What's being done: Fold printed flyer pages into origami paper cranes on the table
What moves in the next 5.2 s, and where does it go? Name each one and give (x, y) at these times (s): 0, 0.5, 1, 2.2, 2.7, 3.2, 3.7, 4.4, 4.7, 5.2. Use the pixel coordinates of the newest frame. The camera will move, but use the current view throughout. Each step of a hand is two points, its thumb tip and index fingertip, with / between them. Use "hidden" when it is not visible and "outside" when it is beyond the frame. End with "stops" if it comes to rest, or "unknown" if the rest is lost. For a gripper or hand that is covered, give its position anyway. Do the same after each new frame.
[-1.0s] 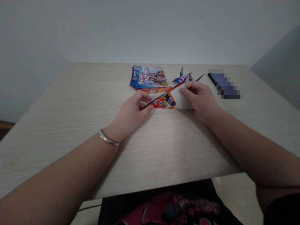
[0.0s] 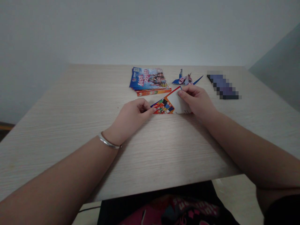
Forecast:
colorful printed flyer sheet: (172, 104) (168, 107) (165, 110) (163, 114) (163, 114) (158, 111) (166, 104) (163, 103) stops
left hand: (154, 110)/(150, 112) (156, 109)/(161, 106) (158, 109)/(156, 112) (157, 109)/(155, 113) (157, 108)/(155, 114) (154, 104)/(152, 109) (163, 112)/(169, 100) (171, 132)/(168, 112) (173, 133)/(171, 112) (174, 129)/(173, 113)
right hand: (174, 92)/(178, 97) (169, 95)/(170, 99) (164, 98)/(166, 102) (160, 101)/(159, 104) (160, 102)/(159, 105) (161, 109)/(161, 107) (167, 104)/(170, 105) (168, 103)/(172, 102) stops

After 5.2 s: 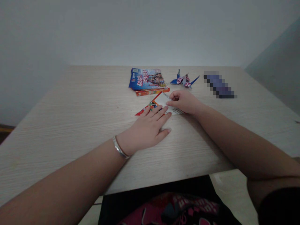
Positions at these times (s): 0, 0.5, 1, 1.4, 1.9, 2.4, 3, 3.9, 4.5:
colorful printed flyer sheet: (161, 105) (160, 106) (160, 106) (160, 106) (160, 105) (162, 107) (161, 109) (161, 110) (164, 111)
left hand: (171, 130)/(170, 116) (168, 129)/(169, 114) (167, 129)/(169, 114) (167, 129)/(168, 114) (168, 129)/(169, 114) (164, 130)/(163, 116) unknown
right hand: (166, 104)/(170, 105) (169, 112)/(167, 100) (172, 115)/(174, 105) (186, 114)/(186, 108) (171, 112)/(172, 112) (171, 114)/(170, 113) (172, 116)/(170, 114) (171, 118)/(174, 112) (185, 116)/(190, 112)

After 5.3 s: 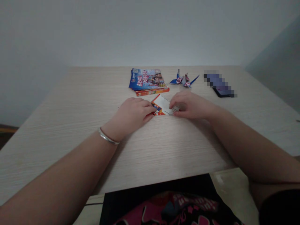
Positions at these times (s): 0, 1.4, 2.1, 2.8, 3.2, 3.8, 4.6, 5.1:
colorful printed flyer sheet: (160, 107) (158, 100) (162, 98) (158, 100) (157, 106) (158, 106) (164, 103) (167, 101)
left hand: (154, 114)/(153, 113) (154, 107)/(149, 112) (144, 102)/(141, 107) (149, 103)/(146, 105) (153, 108)/(152, 111) (149, 111)/(146, 113) (140, 107)/(138, 108) (131, 105)/(130, 106)
right hand: (173, 114)/(170, 111) (166, 105)/(166, 106) (181, 100)/(179, 100) (167, 103)/(165, 106) (161, 107)/(161, 111) (168, 110)/(167, 112) (181, 105)/(180, 107) (183, 105)/(184, 106)

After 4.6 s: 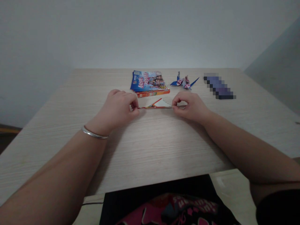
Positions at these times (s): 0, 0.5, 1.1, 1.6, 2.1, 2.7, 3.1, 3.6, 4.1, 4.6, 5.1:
colorful printed flyer sheet: (159, 104) (162, 103) (153, 105) (153, 107) (160, 107) (156, 108) (159, 107) (160, 100) (162, 105) (159, 102) (157, 108)
left hand: (136, 108)/(134, 109) (128, 107)/(127, 107) (140, 110)/(135, 113) (139, 116)/(137, 117) (146, 119)/(147, 120) (145, 113)/(146, 105) (149, 113)/(156, 102) (144, 105)/(146, 101) (153, 115)/(157, 112) (149, 112)/(154, 92) (144, 108)/(153, 100)
right hand: (175, 107)/(175, 109) (178, 107)/(178, 108) (178, 108)/(177, 109) (181, 106)/(180, 107) (173, 111)/(170, 103) (169, 109)/(166, 100) (168, 109)/(162, 90) (168, 101)/(165, 91) (171, 100)/(169, 100) (170, 103)/(166, 92) (174, 114)/(168, 113)

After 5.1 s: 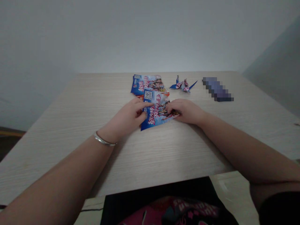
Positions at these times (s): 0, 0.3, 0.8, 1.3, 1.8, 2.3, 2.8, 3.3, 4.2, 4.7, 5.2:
colorful printed flyer sheet: (157, 111) (158, 116) (158, 118) (158, 112) (159, 108) (158, 110) (155, 108) (153, 108) (153, 112) (152, 113) (151, 115)
left hand: (145, 112)/(154, 104) (143, 111)/(152, 104) (142, 117)/(148, 115) (145, 117)/(144, 120) (143, 116)/(138, 118) (152, 118)/(149, 101) (150, 115)/(152, 104) (149, 108)/(152, 107) (152, 110)/(152, 116) (151, 108)/(151, 115) (149, 108)/(148, 109)
right hand: (173, 116)/(168, 116) (174, 120)/(171, 119) (174, 122)/(168, 122) (174, 117)/(170, 118) (173, 114)/(171, 113) (168, 115)/(165, 114) (164, 107)/(168, 108) (160, 109)/(165, 104) (154, 107)/(156, 109) (153, 109)/(154, 111) (151, 111)/(152, 113)

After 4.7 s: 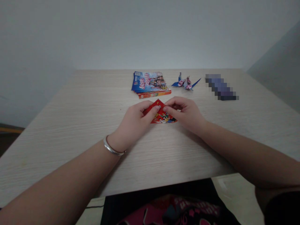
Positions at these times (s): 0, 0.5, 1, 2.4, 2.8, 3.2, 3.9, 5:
colorful printed flyer sheet: (160, 114) (158, 116) (157, 117) (150, 114) (150, 114) (151, 114) (150, 114) (153, 121)
left hand: (159, 108)/(158, 115) (157, 108)/(155, 109) (155, 106)/(153, 109) (143, 99)/(143, 103) (142, 100)/(142, 103) (141, 99)/(141, 101) (141, 100)/(141, 102) (152, 107)/(149, 111)
right hand: (161, 109)/(162, 111) (158, 111)/(159, 113) (157, 113)/(158, 114) (159, 114)/(156, 115) (161, 115)/(159, 116) (164, 117)/(162, 108) (162, 113)/(169, 112) (158, 113)/(163, 117)

